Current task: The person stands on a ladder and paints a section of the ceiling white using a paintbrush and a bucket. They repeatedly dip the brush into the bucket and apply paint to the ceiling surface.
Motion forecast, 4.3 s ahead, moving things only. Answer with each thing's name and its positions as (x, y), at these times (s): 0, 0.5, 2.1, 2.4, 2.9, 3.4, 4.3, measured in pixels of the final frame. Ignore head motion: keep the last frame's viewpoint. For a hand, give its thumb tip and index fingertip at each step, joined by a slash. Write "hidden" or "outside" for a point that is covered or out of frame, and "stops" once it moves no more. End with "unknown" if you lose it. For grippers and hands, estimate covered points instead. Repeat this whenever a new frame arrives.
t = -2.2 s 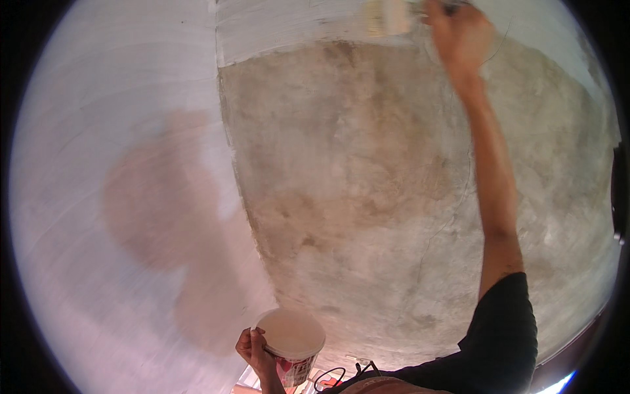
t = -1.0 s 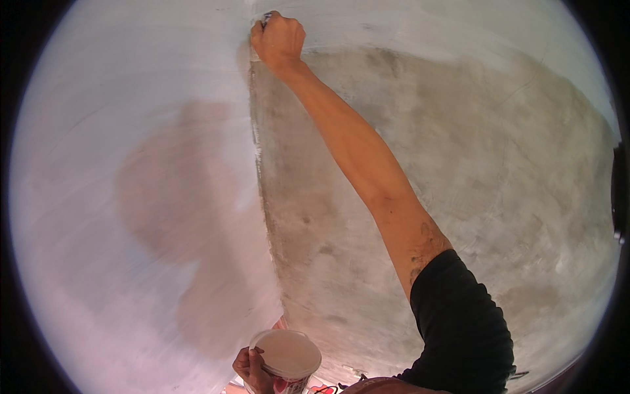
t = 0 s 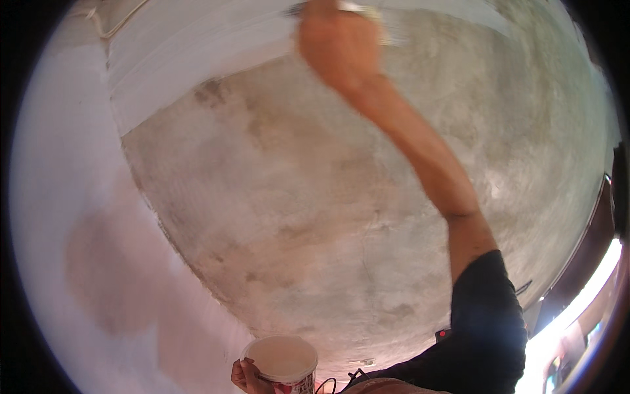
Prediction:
wide paintbrush: (345, 10) (380, 2) (383, 2) (410, 0) (544, 53) (269, 9) outside
white paint bucket with red label: (282, 365) (280, 355) (274, 347) (275, 346) (287, 343) (301, 364) (291, 373)
left hand: (266, 372)/(253, 365) (241, 354)/(244, 354) (251, 352)/(243, 346) (255, 350)/(242, 346) (242, 340)/(247, 344) (254, 358)/(264, 363) (259, 373)/(262, 376)
right hand: (303, 23)/(313, 22) outside/(405, 1) (374, 13)/(380, 10) outside/(417, 1) (545, 41)/(550, 52) (254, 22)/(264, 25) outside

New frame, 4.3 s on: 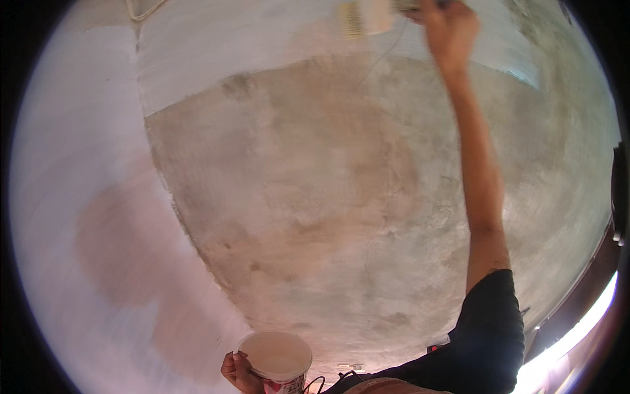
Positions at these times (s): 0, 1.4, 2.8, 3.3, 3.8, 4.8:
wide paintbrush: (394, 10) (310, 335) (309, 333) (304, 340) (313, 339) (299, 330)
white paint bucket with red label: (276, 362) (296, 343) (295, 343) (289, 345) stops
left hand: (245, 357)/(247, 361) (253, 335)/(266, 340) (254, 343)/(260, 339) (251, 347)/(258, 343) (247, 343)/(260, 345) (242, 349)/(254, 351)
right hand: outside/(413, 5) (322, 335)/(315, 329) (319, 341)/(317, 331) (315, 344)/(306, 335) (324, 334)/(317, 330) (313, 335)/(307, 327)

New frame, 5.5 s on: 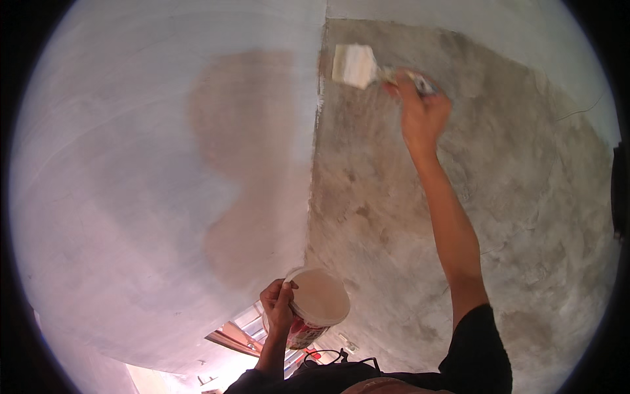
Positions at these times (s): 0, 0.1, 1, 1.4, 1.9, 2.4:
wide paintbrush: (379, 73) (361, 46) (373, 23) (369, 22) hidden outside
white paint bucket with red label: (314, 305) (310, 308) (306, 306) (304, 309) (292, 306) (294, 307)
left hand: (285, 282)/(294, 288) (282, 286)/(291, 291) (276, 288)/(284, 293) (275, 286)/(283, 291) (266, 274)/(272, 283) (267, 278)/(275, 286)
right hand: (401, 79)/(398, 78) (377, 47)/(376, 47) (376, 19)/(386, 28) (373, 17)/(382, 23) unknown

